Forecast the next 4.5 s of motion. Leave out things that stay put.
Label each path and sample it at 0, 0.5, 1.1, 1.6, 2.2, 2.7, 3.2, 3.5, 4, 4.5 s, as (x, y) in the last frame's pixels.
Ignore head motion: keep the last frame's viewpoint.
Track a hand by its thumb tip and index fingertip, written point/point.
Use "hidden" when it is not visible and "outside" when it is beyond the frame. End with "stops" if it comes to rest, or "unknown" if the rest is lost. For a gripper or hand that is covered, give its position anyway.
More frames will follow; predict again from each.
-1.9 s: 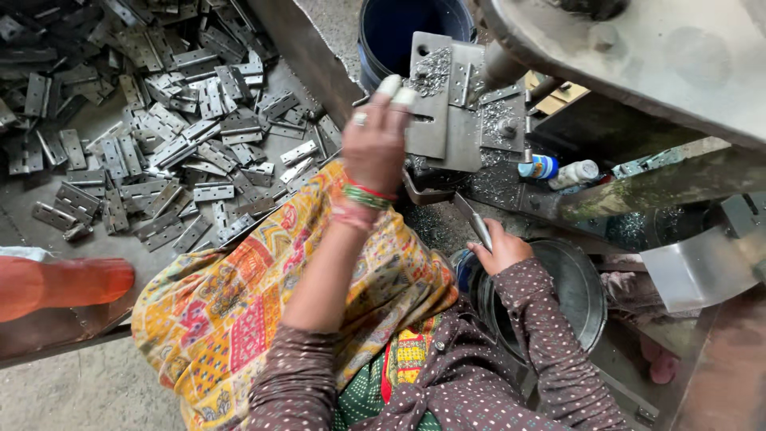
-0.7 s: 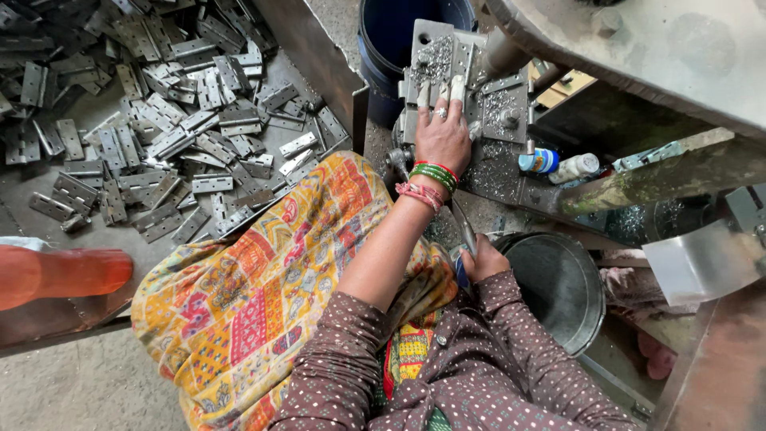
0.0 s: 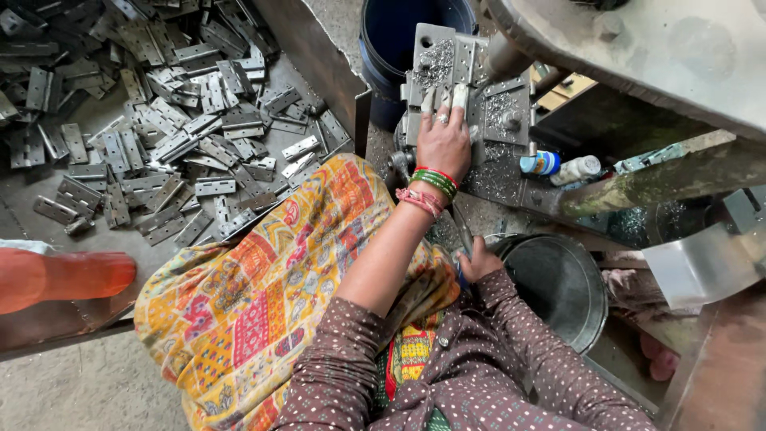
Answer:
metal drill press lever: (461, 227) (462, 226) (460, 228) (479, 222) (475, 220) (474, 217) (464, 226) (465, 227) (473, 219) (470, 223)
steel hinge: (469, 61) (470, 45) (472, 37) hidden hidden hidden hidden hidden hidden hidden
steel hinge: (464, 101) (466, 87) (468, 73) (460, 149) (466, 124) (467, 119) (467, 115) (467, 112) (466, 92) (463, 90)
left hand: (463, 135)/(459, 128) (464, 120)/(458, 109) (463, 118)/(458, 118) (465, 174)/(463, 157) (456, 150)/(454, 129) (460, 144)/(457, 134) (460, 143)/(456, 135) (461, 141)/(458, 131) (465, 126)/(460, 122) (461, 138)/(457, 138)
right hand: (454, 250)/(473, 234) (456, 248)/(473, 233) (455, 250)/(471, 234) (475, 238)/(489, 218) (473, 238)/(488, 219) (469, 250)/(492, 222) (460, 255)/(481, 239) (463, 250)/(481, 236) (470, 252)/(492, 236) (462, 255)/(485, 236)

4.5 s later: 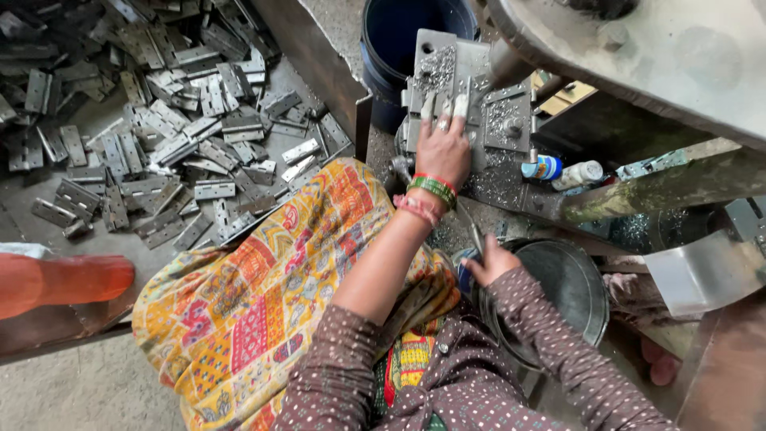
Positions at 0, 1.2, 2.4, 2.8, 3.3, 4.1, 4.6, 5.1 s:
metal drill press lever: (470, 227) (497, 208) (480, 213) (472, 218) (469, 223) (461, 231) stops
steel hinge: (464, 95) (464, 80) (464, 80) (464, 80) (464, 80) (462, 72) (461, 71) (464, 52)
steel hinge: hidden hidden (259, 161) (345, 105) (461, 144) (460, 116) (460, 112) (462, 93)
left hand: (462, 142)/(458, 142) (266, 136)/(243, 105) (266, 158)/(260, 150) (335, 136)/(332, 117) (454, 178)/(452, 153) (455, 146)/(453, 139) (455, 145)/(453, 137) (457, 128)/(453, 124)
right hand: (462, 259)/(486, 240) (498, 240)/(520, 227) (476, 241)/(500, 232) (469, 246)/(493, 238) (465, 249)/(490, 237) (453, 258)/(473, 242) stops

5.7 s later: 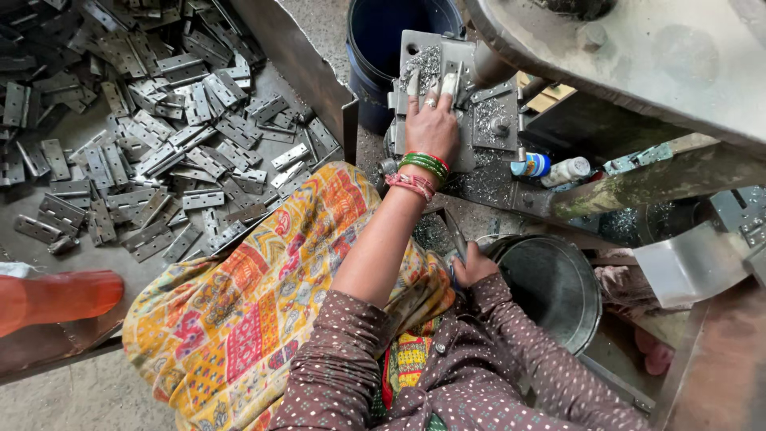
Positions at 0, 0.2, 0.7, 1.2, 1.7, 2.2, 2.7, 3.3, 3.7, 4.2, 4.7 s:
metal drill press lever: (455, 233) (457, 231) (469, 225) (465, 223) (468, 224) (459, 231) (455, 233) (458, 233) (486, 210) (484, 213) (473, 223)
steel hinge: (457, 81) (455, 83) (455, 156) (448, 128) (455, 124) (455, 116) (451, 98) (447, 86) stops
steel hinge: hidden hidden hidden hidden hidden hidden hidden hidden hidden (235, 232) (226, 200)
left hand: (451, 122)/(447, 121) (449, 120)/(446, 117) (457, 179)/(460, 163) (442, 152)/(439, 127) (451, 148)/(446, 137) (452, 146)/(449, 138) (450, 144)/(446, 139) (455, 132)/(453, 127) (255, 194)/(248, 181) (225, 233)/(231, 224) (222, 212)/(210, 193)
right hand: (449, 253)/(467, 239) (452, 259)/(472, 244) (459, 250)/(483, 233) (458, 249)/(484, 231) (460, 249)/(485, 236) (453, 261)/(474, 241) (451, 258)/(471, 242) (450, 255)/(470, 235) (484, 244)/(506, 224) (480, 245)/(503, 228) (467, 253)/(490, 237)

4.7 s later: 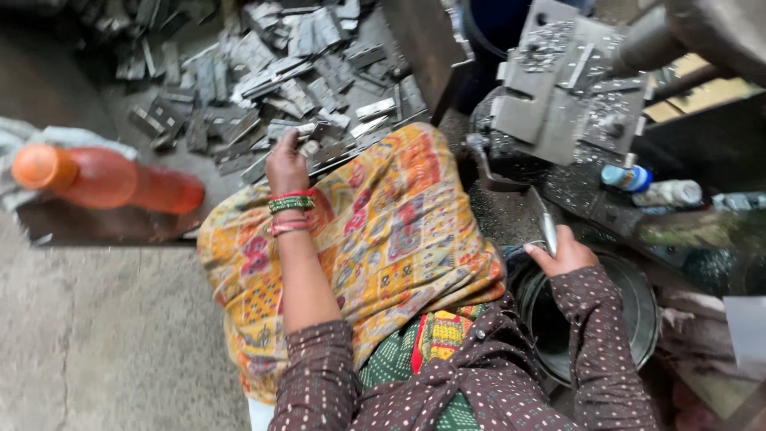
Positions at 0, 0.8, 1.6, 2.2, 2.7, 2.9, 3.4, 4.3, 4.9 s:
metal drill press lever: (543, 219) (529, 221) (537, 220) (521, 230) (522, 230) (516, 229) (521, 229) (535, 222) (530, 225)
steel hinge: (576, 68) (576, 68) (576, 68) (581, 51) (581, 54) (582, 53) (584, 41) stops
steel hinge: (310, 134) (524, 117) (562, 115) (564, 98) (564, 101) (563, 101) (567, 88) stops
left hand: (304, 146)/(298, 124) (505, 143)/(501, 100) (546, 150)/(546, 136) (553, 130)/(549, 119) (549, 136)/(544, 127) (551, 134)/(546, 122) (558, 118)/(552, 107) (560, 114)/(556, 102) (560, 114)/(554, 101)
right hand: (528, 248)/(557, 238) (514, 248)/(544, 243) (521, 246)/(553, 239) (512, 250)/(536, 243) (510, 247)/(535, 239) (502, 250)/(525, 237) (511, 253)/(531, 248) (522, 249)/(556, 241) (515, 251)/(544, 243)

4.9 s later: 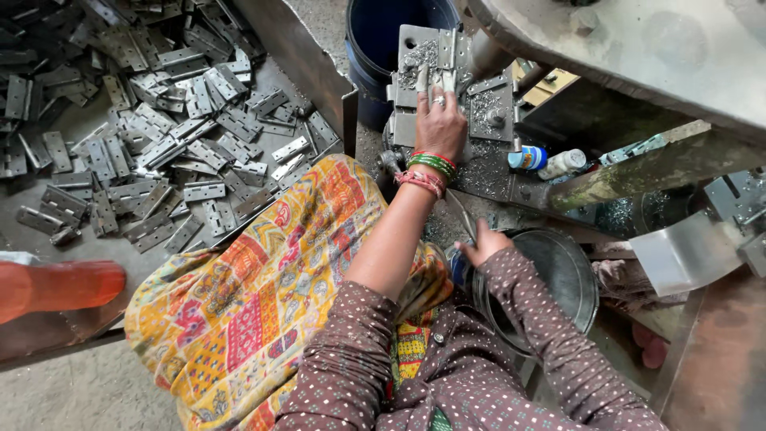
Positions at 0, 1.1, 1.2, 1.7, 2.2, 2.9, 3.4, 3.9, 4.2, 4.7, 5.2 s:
metal drill press lever: (463, 217) (468, 216) (466, 215) (451, 228) (453, 227) (466, 219) (464, 214) (467, 216) (455, 224) (454, 224) (464, 217)
steel hinge: (450, 89) (449, 92) (449, 89) (448, 85) (452, 74) (447, 146) (452, 116) (451, 112) (452, 108) (452, 111) (451, 93)
left hand: (455, 114)/(447, 104) (453, 134)/(447, 136) (452, 123)/(446, 123) (452, 119)/(445, 113) (447, 106)/(443, 109) (450, 173)/(452, 160) (445, 139)/(443, 124) (448, 141)/(443, 132) (448, 138)/(444, 130) (447, 138)/(445, 131) (449, 124)/(445, 122)
right hand: (457, 244)/(480, 229) (458, 239)/(484, 228) (458, 238)/(484, 226) (447, 245)/(463, 233) (449, 248)/(466, 236) (457, 239)/(481, 228) (458, 238)/(482, 225) (460, 240)/(484, 227) (452, 249)/(470, 238) (451, 245)/(471, 232) (456, 244)/(477, 232)

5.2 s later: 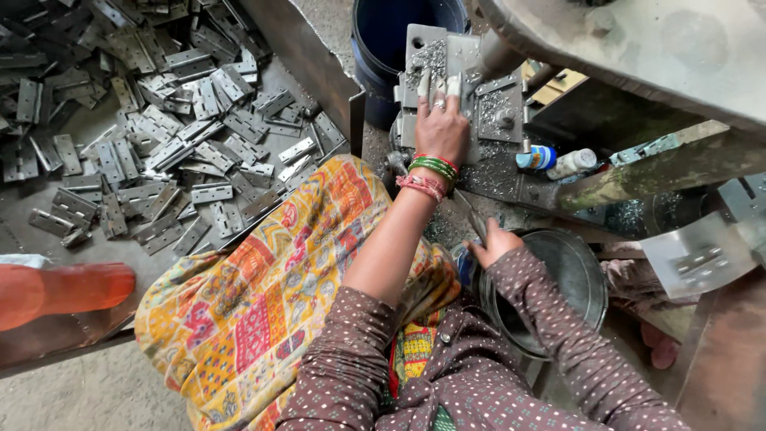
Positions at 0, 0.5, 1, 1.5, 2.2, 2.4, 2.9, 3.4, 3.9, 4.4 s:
metal drill press lever: (472, 217) (471, 215) (443, 233) (422, 218) (454, 211) (470, 211) (482, 212) (479, 214) (500, 242) (500, 242)
steel hinge: (460, 92) (458, 89) (460, 75) stops
steel hinge: hidden hidden hidden (267, 197) (303, 145) (404, 103) (433, 117) (435, 122) (470, 194) (503, 219)
left hand: (457, 124)/(454, 122) (456, 126)/(452, 124) (455, 131)/(455, 127) (264, 199)/(268, 187) (298, 172)/(302, 149) (390, 130)/(401, 115) (413, 143)/(421, 121) (415, 144)/(423, 107) (461, 201)/(472, 193) (484, 233)/(478, 205)
right hand: (464, 244)/(486, 232) (466, 246)/(489, 229) (461, 247)/(480, 229) (485, 231)/(509, 221) (472, 240)/(495, 231) (467, 242)/(490, 230) (463, 242)/(488, 233) (464, 242)/(490, 232) (497, 221)/(493, 209) (506, 222)/(503, 216)

